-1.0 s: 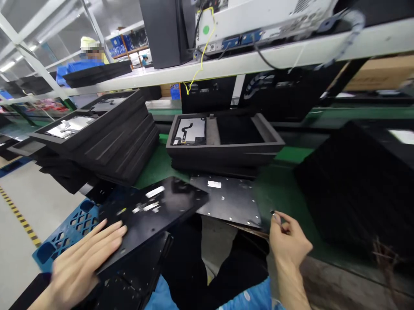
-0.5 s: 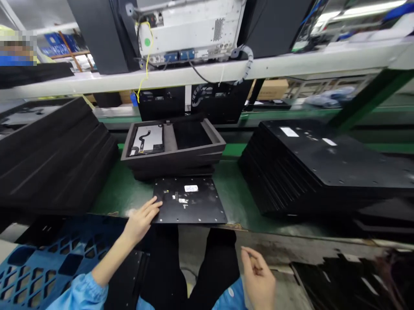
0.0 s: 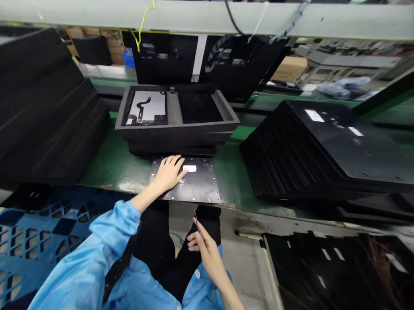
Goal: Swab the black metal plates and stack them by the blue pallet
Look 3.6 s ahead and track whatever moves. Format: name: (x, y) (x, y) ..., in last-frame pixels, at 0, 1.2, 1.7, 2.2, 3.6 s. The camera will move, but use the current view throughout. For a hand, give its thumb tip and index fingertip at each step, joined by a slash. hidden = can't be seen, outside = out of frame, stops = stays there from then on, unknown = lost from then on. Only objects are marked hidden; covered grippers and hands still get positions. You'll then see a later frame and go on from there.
thin swab tool: (196, 220) hidden hidden (214, 213) (181, 198)
left hand: (187, 170)/(185, 161) (194, 163)/(191, 158) (194, 163)/(192, 159) (194, 164)/(192, 158) (189, 179)/(193, 175)

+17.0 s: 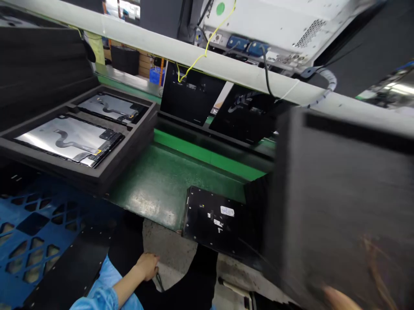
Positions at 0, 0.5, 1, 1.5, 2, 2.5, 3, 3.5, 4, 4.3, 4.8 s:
black metal plate with white label: (221, 224) (221, 224) (207, 223) (219, 222) (223, 219) (223, 221) (222, 223) (219, 222) (199, 208) (204, 209) (211, 215)

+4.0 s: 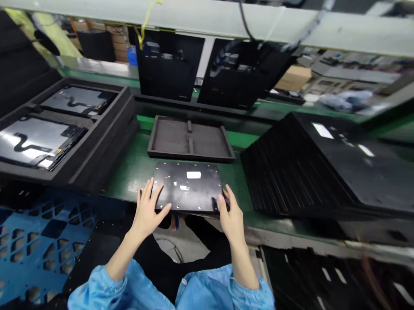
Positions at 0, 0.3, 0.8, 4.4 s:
black metal plate with white label: (188, 186) (194, 185) (198, 189) (94, 258)
left hand: (166, 203)/(161, 184) (168, 208)/(175, 191) (152, 203)/(176, 194) (80, 283)/(85, 281)
right hand: (220, 198)/(227, 187) (228, 203)/(225, 195) (232, 207)/(227, 202) (108, 236)/(113, 224)

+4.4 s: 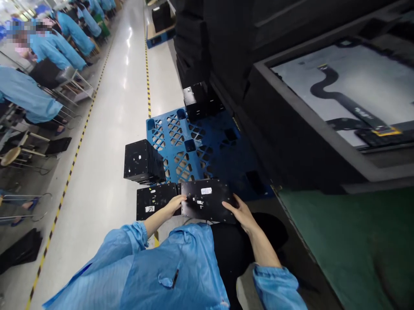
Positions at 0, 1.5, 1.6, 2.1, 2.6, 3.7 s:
black metal plate with white label: (207, 201) (200, 197) (200, 196) (199, 197) (198, 201) hidden
left hand: (188, 196)/(188, 196) (151, 172)/(143, 157) (150, 173)/(142, 158) (143, 177)/(142, 162) unknown
right hand: (223, 200)/(227, 192) (229, 198)/(231, 195) (229, 198)/(231, 195) (226, 198)/(226, 195) (231, 206)/(227, 199) outside

